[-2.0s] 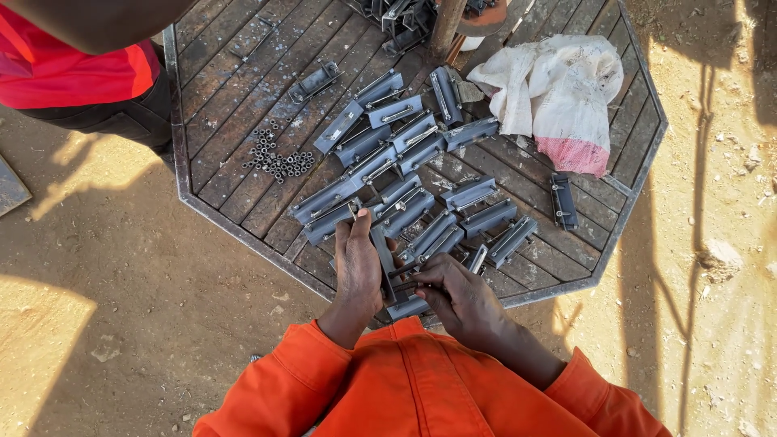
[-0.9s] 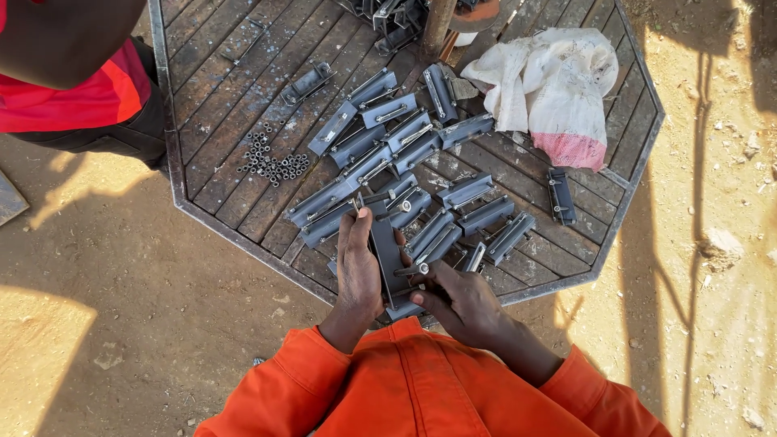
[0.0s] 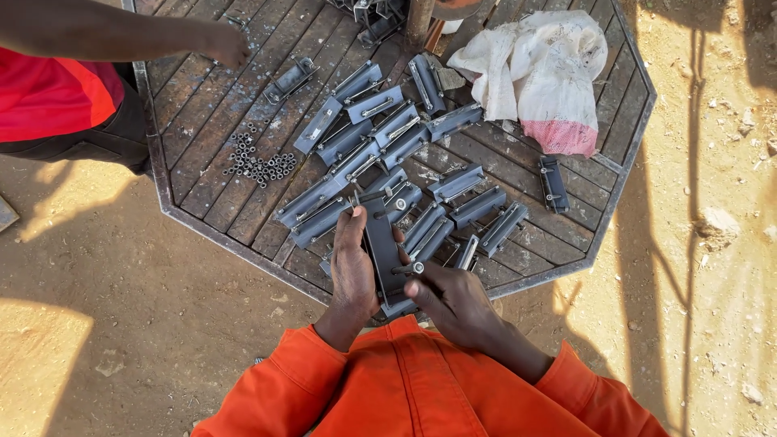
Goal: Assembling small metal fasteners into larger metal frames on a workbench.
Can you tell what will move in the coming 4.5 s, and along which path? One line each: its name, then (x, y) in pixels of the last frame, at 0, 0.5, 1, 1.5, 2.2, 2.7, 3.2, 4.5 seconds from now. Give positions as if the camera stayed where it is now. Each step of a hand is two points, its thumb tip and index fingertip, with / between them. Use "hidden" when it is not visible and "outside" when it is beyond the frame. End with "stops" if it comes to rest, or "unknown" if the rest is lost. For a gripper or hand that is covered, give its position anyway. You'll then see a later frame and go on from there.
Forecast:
grey metal bracket with bolts: (384, 249) (404, 241) (447, 223) (517, 225) (568, 174) (582, 181) stops
grey metal bracket with bolts: (456, 183) (456, 183) (456, 183) (456, 183) (467, 177) (467, 164) (453, 210) (380, 250)
left hand: (356, 213)/(377, 204) (376, 207)/(396, 195) (423, 194)/(435, 184) (508, 192)/(494, 194) (470, 193)/(454, 161) (477, 155)/(460, 151) (456, 178)/(457, 181) (380, 228)/(389, 226)
right hand: (412, 282)/(418, 296) (430, 280)/(436, 286) (465, 281)/(480, 259) (513, 227)/(508, 249) (570, 175)/(574, 190) (588, 207)/(581, 208) (519, 194)/(507, 197) (412, 237)/(403, 222)

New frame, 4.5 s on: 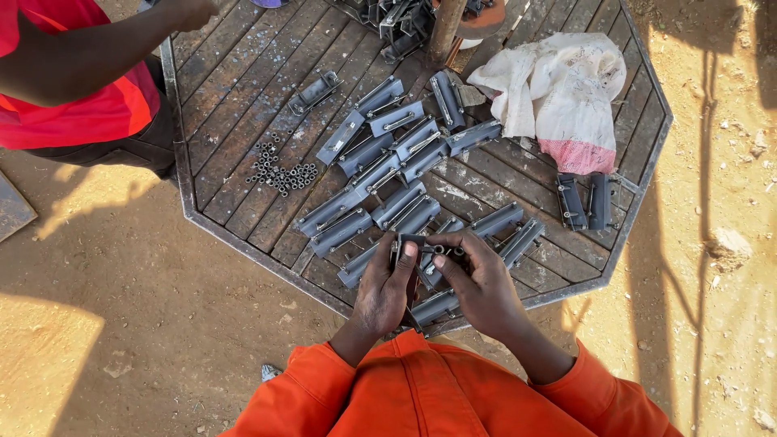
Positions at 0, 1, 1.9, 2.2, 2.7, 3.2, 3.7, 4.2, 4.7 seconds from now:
grey metal bracket with bolts: (408, 267) (432, 274) (425, 264) (426, 262) (403, 258) (391, 259) (375, 260) (389, 262) (390, 258)
handful of small steel nuts: (447, 251) hidden hidden hidden hidden (435, 262) (417, 260) hidden hidden
left hand: (409, 246)/(415, 243) (435, 260)/(430, 249) (428, 250)/(429, 244) (428, 252)/(430, 244) (416, 247)/(406, 236) (414, 256)/(380, 235) (398, 263)/(372, 241) (404, 259)/(383, 230) (410, 258)/(388, 231)
right hand: (441, 256)/(431, 240) (455, 243)/(464, 291) (445, 246)/(437, 263) (451, 238)/(441, 260) (457, 267)/(444, 256) (443, 270)/(424, 254) (414, 268)/(407, 252) (428, 248)/(434, 290) (435, 237)/(437, 288)

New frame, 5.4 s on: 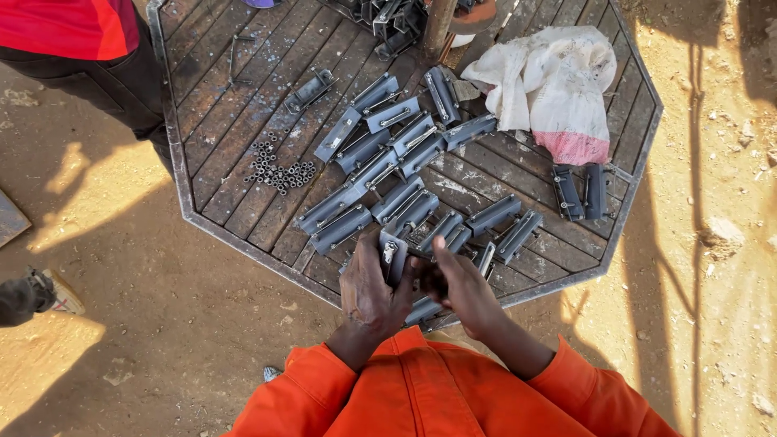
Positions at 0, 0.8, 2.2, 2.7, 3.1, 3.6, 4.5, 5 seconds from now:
grey metal bracket with bolts: (392, 257) (374, 277) (383, 251) (371, 240) (356, 241) (363, 229) (371, 231) (377, 235)
left hand: (419, 254)/(391, 234) (398, 264)/(370, 253) (389, 235)/(399, 230) (364, 230)/(359, 225) (383, 267)/(352, 225) (399, 256)/(344, 199) (395, 266)/(340, 198) (401, 269)/(350, 198)
right hand: (440, 237)/(425, 286) (442, 259)/(429, 252) (397, 269)/(397, 289) (409, 269)/(396, 273) (426, 258)/(416, 245) (420, 258)/(412, 237) (413, 254)/(410, 255) (422, 254)/(416, 261)

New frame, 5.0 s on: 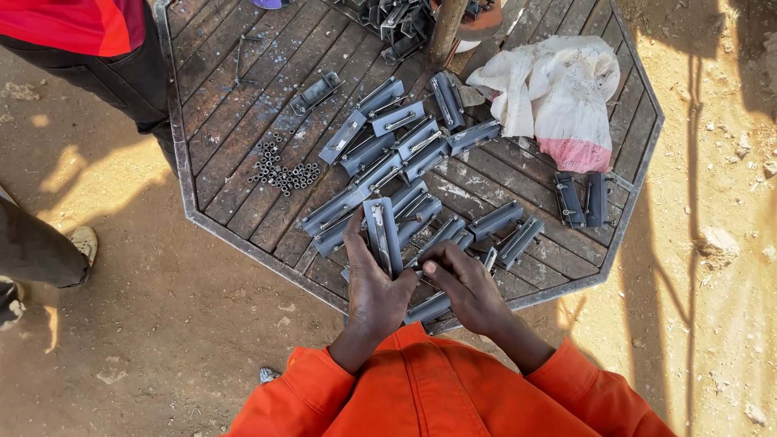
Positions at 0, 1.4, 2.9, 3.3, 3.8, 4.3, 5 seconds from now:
grey metal bracket with bolts: (384, 237) (380, 238) (390, 258) (386, 255) (384, 249) (397, 243) (398, 239)
left hand: (408, 271)/(358, 199) (412, 274)/(365, 211) (391, 244)/(392, 230) (389, 239)/(391, 225) (385, 236)/(386, 223) (399, 228)/(404, 212) (398, 225)/(401, 210)
right hand: (427, 256)/(420, 263) (423, 243)/(426, 270) (445, 272)/(428, 265) (441, 277)/(433, 276) (439, 286)/(426, 273) (437, 287)/(428, 276) (439, 280)/(434, 277)

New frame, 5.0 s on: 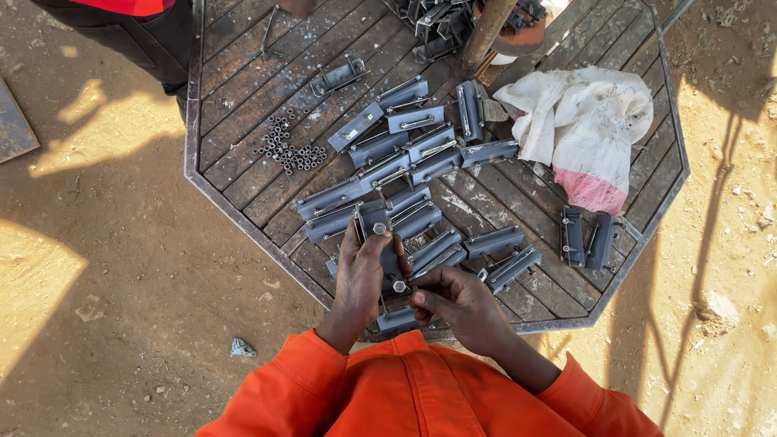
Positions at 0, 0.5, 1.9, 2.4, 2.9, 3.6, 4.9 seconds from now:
grey metal bracket with bolts: (381, 246) (383, 252) (384, 259) (387, 256) (388, 252) (387, 245) (403, 246)
left hand: (384, 232)/(390, 217) (386, 238)/(385, 230) (384, 245)/(392, 231) (391, 247)/(399, 231) (392, 242)/(399, 225) (394, 232)/(396, 215) (406, 234)/(405, 219)
right hand: (414, 297)/(411, 292) (415, 301)/(415, 294) (413, 304)/(418, 311) (424, 292)/(424, 316) (424, 285)/(424, 319) (416, 279)/(425, 319) (432, 275)/(432, 308)

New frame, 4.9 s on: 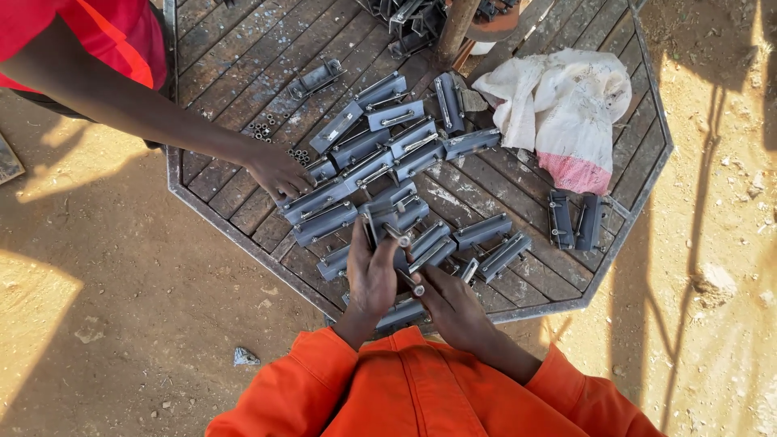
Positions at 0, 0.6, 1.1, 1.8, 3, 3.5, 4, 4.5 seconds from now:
grey metal bracket with bolts: (387, 243) (425, 240) (493, 261) (593, 211) (586, 218) (586, 218) (586, 218) hidden
grey metal bracket with bolts: (482, 232) (482, 232) (482, 232) (482, 232) (471, 221) (364, 243) (248, 284) (245, 297)
left hand: (389, 231)/(388, 215) (428, 231)/(431, 214) (508, 253)/(494, 243) (482, 264)/(472, 251) (456, 254)/(452, 250) (372, 233)/(357, 247) (246, 256)/(254, 263) (248, 279)/(253, 286)
right hand: (417, 269)/(420, 302) (452, 278)/(453, 303) (487, 274)/(489, 251) (582, 208)/(606, 215) (473, 230)/(477, 224) (377, 244)/(367, 248) (246, 162)/(247, 136) (243, 164)/(250, 150)

